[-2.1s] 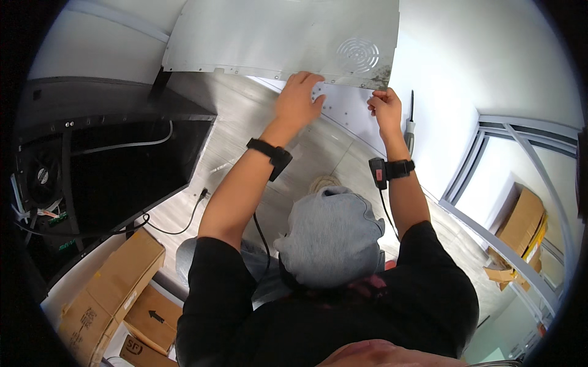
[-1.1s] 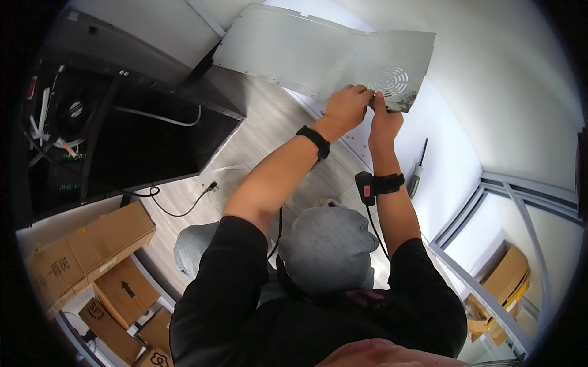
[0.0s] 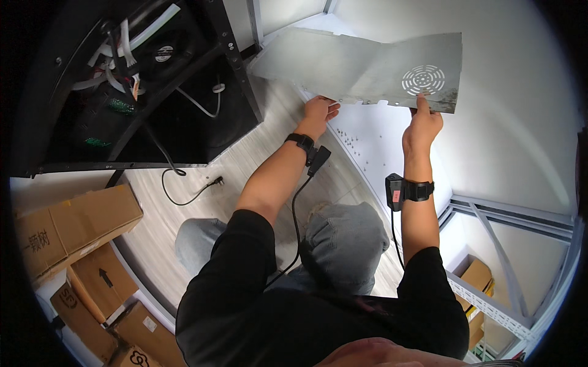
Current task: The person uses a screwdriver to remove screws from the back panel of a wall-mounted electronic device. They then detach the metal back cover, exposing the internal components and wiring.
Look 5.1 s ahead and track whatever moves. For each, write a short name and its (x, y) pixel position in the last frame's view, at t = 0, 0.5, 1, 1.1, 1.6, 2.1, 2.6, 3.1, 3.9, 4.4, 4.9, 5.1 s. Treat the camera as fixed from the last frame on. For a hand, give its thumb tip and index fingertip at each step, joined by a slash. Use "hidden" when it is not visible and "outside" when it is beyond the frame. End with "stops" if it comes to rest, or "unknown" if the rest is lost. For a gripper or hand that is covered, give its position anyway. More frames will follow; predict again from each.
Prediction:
silver metal back panel with vent: (358, 68) (398, 74) (359, 85) (355, 89) (298, 99) (302, 97) (243, 129) (203, 117) (174, 131) (172, 133) (175, 137) (173, 139)
black power cord: (167, 158) (167, 158) (167, 158) (167, 158) (167, 158) (165, 118) (172, 137) (178, 135) (205, 134) stops
left hand: (329, 99)/(332, 100) (360, 114)/(364, 123) (370, 143)/(385, 170) (372, 153)/(384, 180) (140, 146)/(139, 135) (163, 122)/(167, 110) (159, 141)/(161, 115) (155, 151)/(158, 129) (116, 150)/(119, 158) (115, 151)/(119, 160) (112, 150)/(116, 160) (110, 152)/(109, 160)
right hand: (421, 95)/(420, 91) (465, 103)/(464, 96) (471, 127)/(474, 121) (476, 130)/(479, 123) (423, 88)/(426, 79) (418, 77)/(421, 68) (302, 49)/(300, 40) (237, 30)/(234, 26) (214, 24)/(215, 21) (211, 23)/(214, 19) (213, 21)/(218, 17) (208, 23)/(213, 18)

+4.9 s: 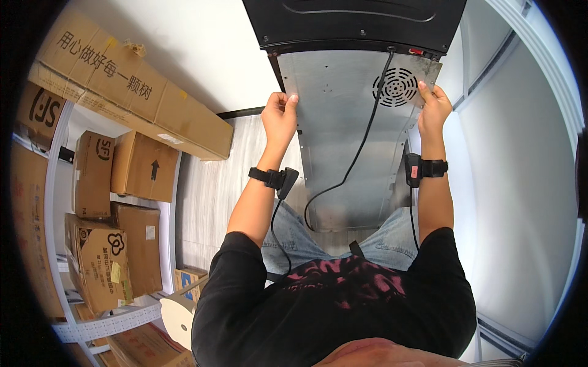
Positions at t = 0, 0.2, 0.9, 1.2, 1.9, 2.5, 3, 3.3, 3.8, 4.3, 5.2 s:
silver metal back panel with vent: (351, 130) (349, 131) (351, 119) (353, 117) (353, 117) (354, 121) (356, 122) (359, 120) (358, 116) (353, 116) (353, 116)
left hand: (296, 95)/(289, 104) (291, 95)/(283, 99) (287, 94)/(276, 94) (286, 93)/(275, 95) (286, 94)/(273, 92) (288, 90)/(274, 96) (323, 100)/(294, 67) (343, 99)/(291, 64) (338, 96)/(281, 65) (336, 94)/(276, 64) (336, 94)/(274, 66)

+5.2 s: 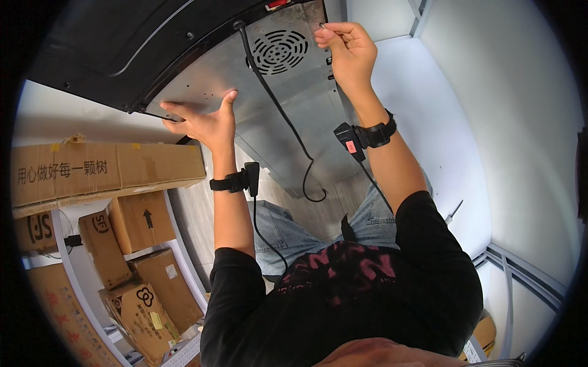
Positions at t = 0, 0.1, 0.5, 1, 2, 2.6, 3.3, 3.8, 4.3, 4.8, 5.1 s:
right hand: (326, 30)/(324, 27) (326, 30)/(324, 27) (321, 27)/(324, 26) (324, 25)/(327, 28) (325, 27)/(329, 27) (324, 27)/(328, 26) (326, 27)/(333, 26) (327, 29)/(330, 30) (336, 29)/(338, 29) (343, 44)/(342, 39) (333, 38)/(338, 38)

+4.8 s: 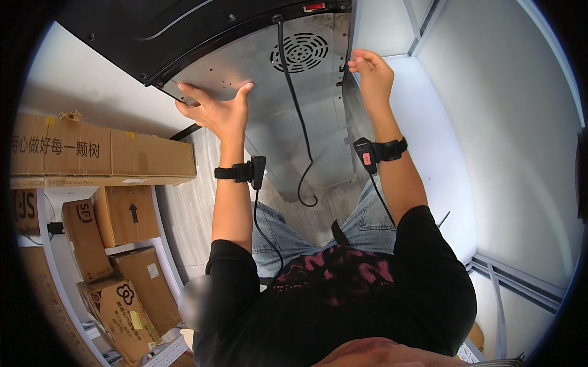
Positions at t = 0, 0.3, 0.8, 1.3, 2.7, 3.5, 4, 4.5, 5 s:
right hand: (354, 55)/(353, 50) (346, 49)/(350, 49) (345, 37)/(352, 42) (342, 38)/(349, 42) (345, 37)/(347, 36) (344, 35)/(347, 37) (345, 34)/(351, 40) (346, 34)/(351, 42) (349, 31)/(349, 43)

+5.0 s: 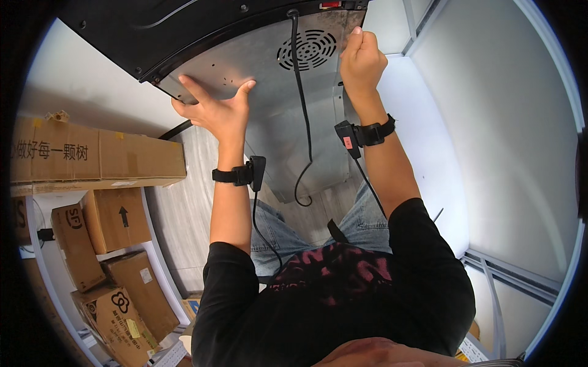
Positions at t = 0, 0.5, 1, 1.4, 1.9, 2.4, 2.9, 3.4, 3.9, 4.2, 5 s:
gray-handled screwdriver: (438, 216) (438, 216) (438, 216) (438, 216) (438, 216) (438, 216) (431, 225) (454, 174) (435, 144) (415, 130) (407, 117)
small silver screw: (352, 32) (351, 32) (351, 32) (351, 32) hidden hidden hidden hidden hidden hidden (420, 73)
left hand: (255, 82)/(178, 78) (255, 83)/(178, 78) (256, 84)/(176, 81) (249, 90)/(172, 92) (353, 130)/(351, 115) (430, 191)/(429, 189) (417, 207)/(415, 207) (418, 158)/(420, 160) (415, 88)/(421, 100) (392, 65)/(399, 69) (389, 53)/(390, 50)
right hand: (354, 31)/(352, 43) (337, 43)/(347, 46) (338, 55)/(347, 50) (360, 61)/(365, 57) (447, 105)/(446, 103) (446, 222)/(445, 223) (419, 229)/(426, 234) (452, 186)/(454, 185) (427, 165)/(444, 151) (407, 161)/(427, 152) (401, 151)/(420, 144)

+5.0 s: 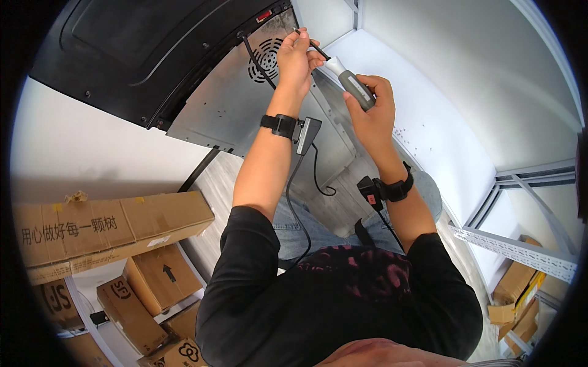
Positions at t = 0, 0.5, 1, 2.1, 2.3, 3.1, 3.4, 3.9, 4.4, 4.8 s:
gray-handled screwdriver: (337, 67) (330, 67) (326, 68) (322, 64) (322, 63) (326, 62) (330, 61) (329, 58) (333, 57) (335, 59)
small silver screw: (294, 29) (289, 31) (282, 35) (272, 39) (271, 40) (281, 37) (282, 36) (281, 36) (289, 34) (292, 31)
left hand: (303, 32)/(307, 30) (287, 88)/(293, 79) (206, 96)/(191, 86) (191, 107)/(169, 122) (189, 105)/(165, 114) (186, 103)/(161, 118) (186, 104)/(160, 119) (184, 105)/(162, 119) stops
right hand: (349, 94)/(360, 81) (342, 93)/(356, 81) (341, 96)/(359, 80) (343, 86)/(360, 71) (342, 84)/(359, 70) (347, 84)/(359, 70) (348, 82)/(367, 68) (351, 75)/(369, 62) (352, 80)/(370, 64) (350, 81)/(367, 68)

